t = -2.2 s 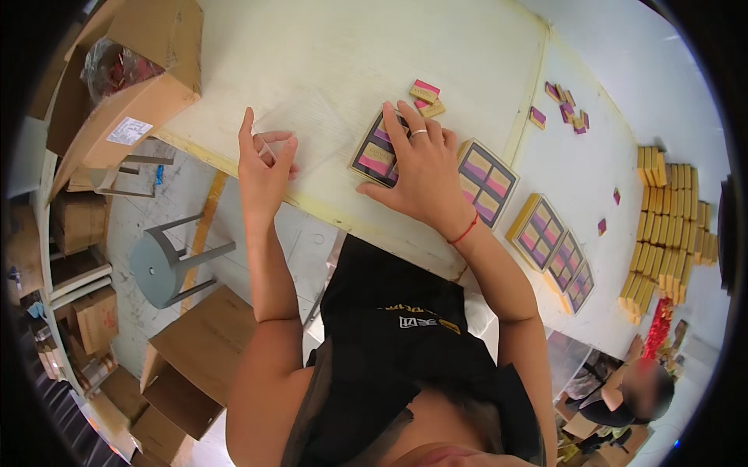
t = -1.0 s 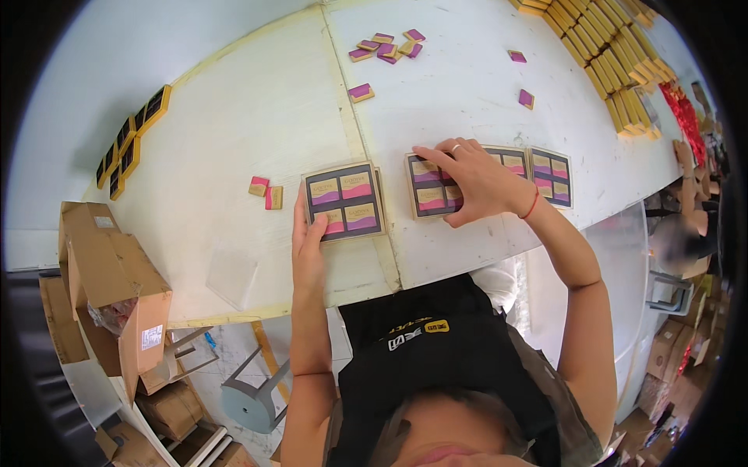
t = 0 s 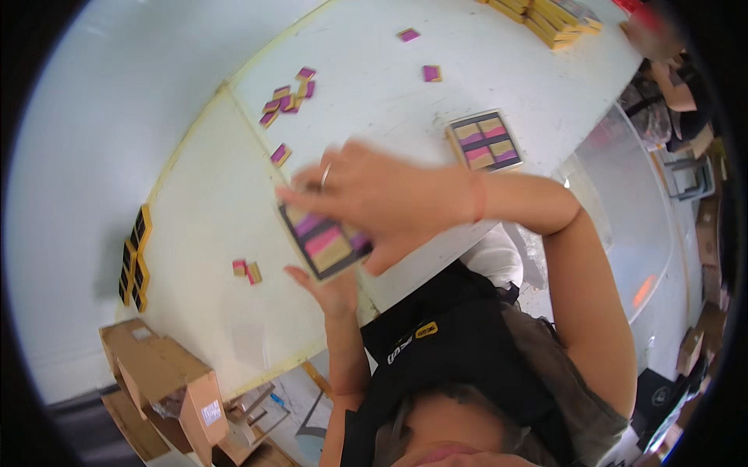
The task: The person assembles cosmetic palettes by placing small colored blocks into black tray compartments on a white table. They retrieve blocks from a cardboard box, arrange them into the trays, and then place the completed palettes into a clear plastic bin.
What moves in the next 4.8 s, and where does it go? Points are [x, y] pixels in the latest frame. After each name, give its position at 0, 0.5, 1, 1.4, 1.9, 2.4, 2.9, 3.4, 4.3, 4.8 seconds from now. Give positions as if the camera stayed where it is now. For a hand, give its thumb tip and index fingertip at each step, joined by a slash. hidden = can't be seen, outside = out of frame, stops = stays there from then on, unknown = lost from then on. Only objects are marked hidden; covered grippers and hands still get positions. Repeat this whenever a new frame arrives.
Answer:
filled gold palette with clear lid: [327, 236] [357, 216] hidden hidden hidden hidden hidden hidden hidden hidden
filled gold palette with clear lid: [484, 141] [485, 131] [395, 180] [540, 89] [626, 51] [610, 37] hidden hidden hidden hidden
black tray with gold rim: hidden hidden hidden hidden hidden hidden [124, 283] [124, 283] [142, 249] [195, 209]
black tray with gold rim: hidden hidden hidden hidden hidden hidden [130, 267] [130, 267] [167, 231] [231, 181]
black tray with gold rim: hidden hidden hidden hidden hidden hidden hidden [134, 251] [166, 215] [255, 163]
black tray with gold rim: hidden hidden hidden hidden hidden hidden [134, 246] [134, 246] [173, 219] [281, 165]
black tray with gold rim: hidden hidden hidden hidden hidden hidden [145, 228] [145, 228] [186, 195] [307, 135]
black tray with gold rim: hidden hidden hidden hidden hidden hidden [151, 208] [151, 208] [204, 157] [316, 87]
black tray with gold rim: hidden hidden hidden hidden hidden hidden [143, 285] [143, 285] [207, 270] [286, 220]
black tray with gold rim: hidden hidden hidden hidden hidden hidden [148, 262] [148, 262] [197, 246] [330, 194]
pink and gold block: [240, 267] [240, 267] [240, 267] [240, 267] [240, 267] [240, 267] [240, 267] [240, 267] [240, 267] [284, 275]
left hand: [287, 264]/[312, 220] [311, 252]/[333, 212] [345, 218]/[376, 179] [525, 104]/[517, 100] [628, 52]/[603, 47] [542, 66]/[537, 66] [175, 270]/[172, 275] [139, 270]/[134, 281] [175, 236]/[164, 242] [232, 185]/[220, 197]
right hand: [369, 252]/[290, 191] [508, 165]/[481, 95] [451, 248]/[401, 118] [597, 126]/[571, 105] [646, 64]/[639, 61] [632, 46]/[630, 43] [345, 44]/[335, 18] [159, 248]/[142, 226] [213, 253]/[176, 223] [342, 193]/[282, 159]

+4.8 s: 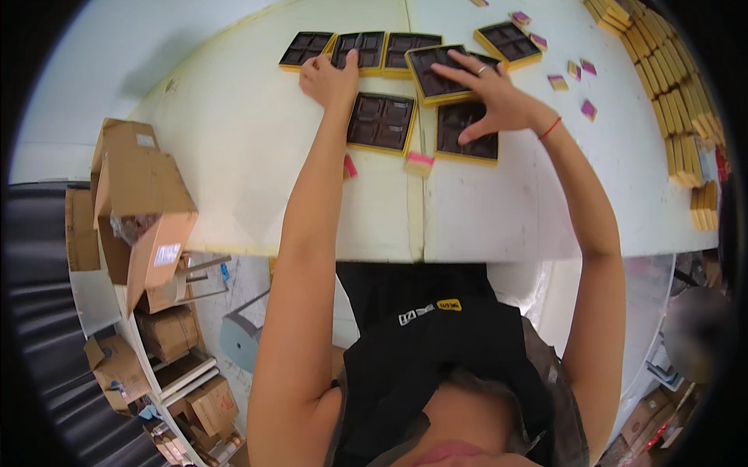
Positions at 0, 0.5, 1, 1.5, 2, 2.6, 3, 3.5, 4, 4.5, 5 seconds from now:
black tray with gold rim: [306, 49] [324, 118] stops
black tray with gold rim: [358, 51] [393, 83] [393, 83] [393, 83] [393, 83] [393, 83] [393, 83] [393, 83] [393, 83] [364, 69] [294, 179]
black tray with gold rim: [410, 53] [450, 75] [450, 75] [450, 75] [450, 75] [450, 75] [450, 75] [450, 75] [450, 75] [511, 78] [599, 160]
black tray with gold rim: [442, 72] [518, 135] [534, 175] [528, 172] [533, 164] [533, 173] [533, 173] [520, 175] [494, 155] stops
black tray with gold rim: [482, 70] [521, 98] [521, 98] [521, 98] [521, 98] [511, 94] [615, 158] [584, 202] [549, 157] stops
black tray with gold rim: [381, 121] [397, 130] [410, 153] [391, 159] [391, 159] [385, 148] [365, 152] stops
black tray with gold rim: [466, 131] [488, 150] [488, 150] [464, 156] [470, 156] [470, 156] [457, 157] [448, 167] [429, 154] stops
left hand: [356, 55]/[331, 58] [380, 166]/[364, 135] [423, 201]/[414, 174] [501, 202]/[495, 185] [462, 203]/[476, 198] [417, 192]/[418, 157] [463, 208]/[471, 172] [508, 214]/[509, 199] [423, 157]/[420, 113] [378, 103]/[362, 42] [302, 210]/[299, 150]
right hand: [464, 138]/[438, 69] [518, 167]/[527, 138] [541, 210]/[546, 187] [542, 218]/[546, 190] [512, 208]/[526, 181] [505, 125]/[501, 72] [592, 173]/[623, 131] [571, 202]/[606, 187] [516, 134]/[534, 83] [522, 114]/[509, 50] [611, 193]/[600, 141]

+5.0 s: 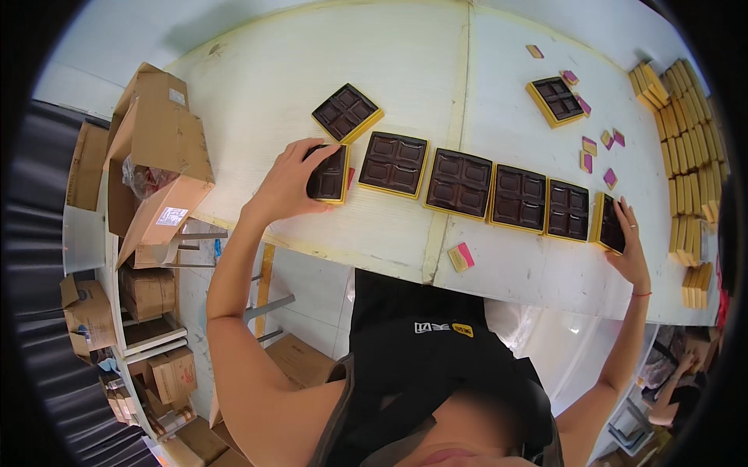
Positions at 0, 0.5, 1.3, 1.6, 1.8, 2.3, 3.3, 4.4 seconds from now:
black tray with gold rim: [346, 112] [346, 112] [346, 112] [346, 112] [346, 112] [394, 84] [391, 108] [371, 111]
black tray with gold rim: [326, 173] [336, 131] [331, 160] [344, 164] stops
black tray with gold rim: [555, 100] [555, 100] [555, 100] [555, 100] [555, 100] [550, 100] [471, 105] [431, 108]
pink and gold block: [349, 177] [349, 177] hidden hidden hidden hidden hidden [646, 216]
left hand: [325, 205]/[338, 147] [330, 158]/[336, 129] [317, 191]/[316, 170] [332, 186]/[330, 166] [342, 124]/[338, 109] [384, 112]/[397, 65] [375, 111]/[366, 93] [575, 152]/[581, 143]
right hand: [614, 254]/[616, 204] [504, 217]/[498, 178] [361, 245]/[357, 224] [354, 248]/[353, 235] [400, 187]/[384, 179] [565, 109]/[581, 128] [495, 113]/[502, 122] [650, 217]/[651, 203]

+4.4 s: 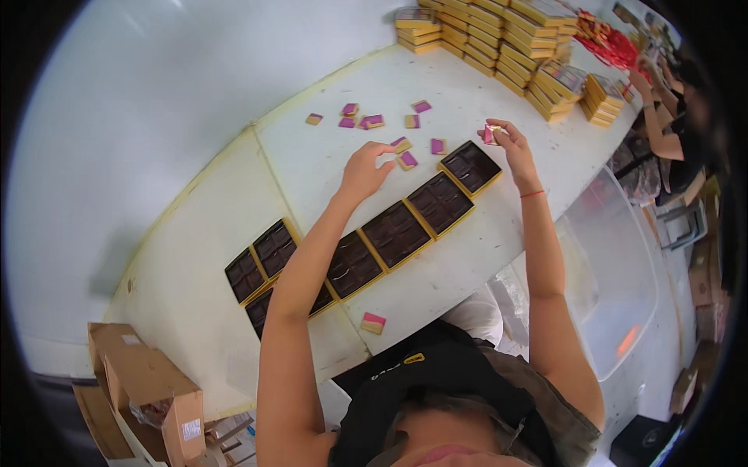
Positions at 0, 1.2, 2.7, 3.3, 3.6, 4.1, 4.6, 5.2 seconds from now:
pink and gold block: [492, 134] [469, 158] [254, 285] stops
pink and gold block: [373, 322] [327, 323] [236, 275] stops
purple and gold block: [347, 121] [347, 121] [347, 121] [347, 121] [346, 134] [323, 169] [263, 255] [261, 241]
purple and gold block: [374, 120] [374, 120] [374, 120] [374, 120] [379, 136] [348, 161] [273, 235] [284, 248]
left hand: [393, 165]/[392, 152] [333, 329]/[325, 313] [236, 276]/[234, 272] [332, 144]/[332, 125] [348, 140]/[345, 134] [326, 174]/[323, 167] [260, 252]/[264, 242] [258, 238]/[258, 232]
right hand: [495, 131]/[487, 121] [475, 157]/[475, 144] [276, 284]/[267, 282] [378, 128]/[376, 126] [390, 137]/[389, 138] [361, 162]/[357, 158] [281, 226]/[276, 224] [290, 237]/[282, 235]

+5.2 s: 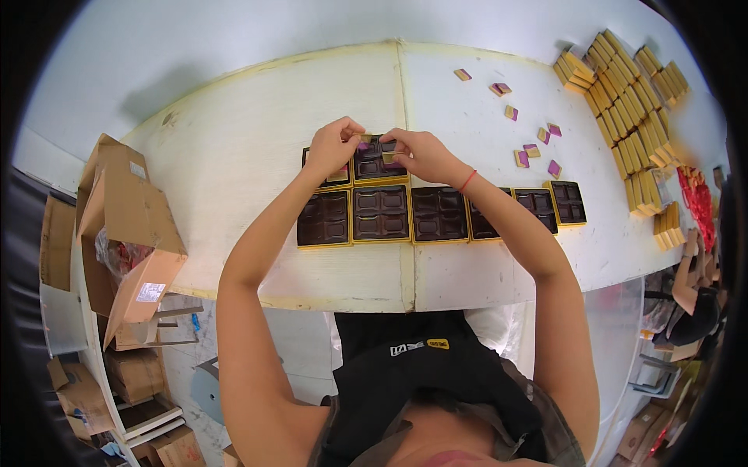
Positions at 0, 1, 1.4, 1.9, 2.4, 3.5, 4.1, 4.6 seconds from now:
purple and gold block: [521, 159] [517, 158] [517, 164] [436, 151] [307, 202] [309, 206] hidden hidden
purple and gold block: [532, 151] [524, 145] [545, 141] [525, 136] [348, 210] [333, 230] [341, 229] hidden
left hand: [359, 137]/[360, 132] [504, 162]/[512, 158] [511, 164]/[509, 158] [434, 149]/[442, 139] [305, 200]/[311, 192] [310, 208]/[304, 198] [348, 173]/[353, 160] [502, 122]/[504, 109]
right hand: [397, 155]/[389, 149] [524, 154]/[519, 146] [535, 147]/[537, 140] [524, 138]/[518, 126] [358, 207]/[352, 200] [342, 246]/[346, 234] [516, 159]/[516, 146] [547, 173]/[552, 162]

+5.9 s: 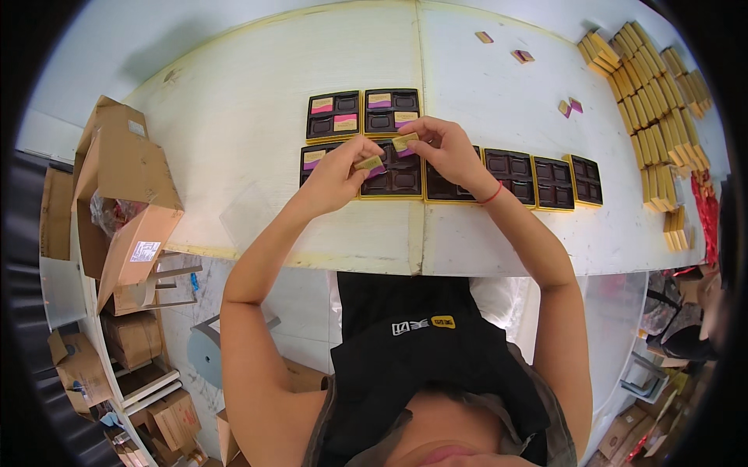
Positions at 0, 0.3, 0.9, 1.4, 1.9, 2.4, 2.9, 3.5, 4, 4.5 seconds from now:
purple and gold block: [370, 166] [377, 174] [378, 179] stops
purple and gold block: [525, 55] [525, 55] [525, 55] [519, 55] [492, 81] [444, 160] [446, 183] [447, 184] stops
purple and gold block: [565, 109] [565, 109] [565, 109] [558, 124] [551, 131] [479, 142] [466, 160] stops
purple and gold block: [518, 56] [518, 56] [518, 56] [518, 56] [518, 56] [518, 56] [518, 56] [487, 133] [481, 126] [512, 125]
left hand: [367, 174]/[379, 152] [374, 184]/[378, 158] [398, 183]/[398, 153] [521, 62]/[517, 50] [485, 75]/[491, 71] [434, 155]/[449, 148] [430, 212]/[443, 189] [433, 203]/[449, 192] [480, 89]/[485, 78] [482, 61]/[481, 48]
right hand: [412, 146]/[403, 133] [409, 153]/[408, 146] [462, 133]/[449, 116] [554, 123]/[553, 109] [544, 128]/[551, 127] [483, 138]/[478, 135] [470, 160]/[468, 157] [495, 138]/[487, 125] [514, 136]/[510, 118] [567, 126]/[542, 112]

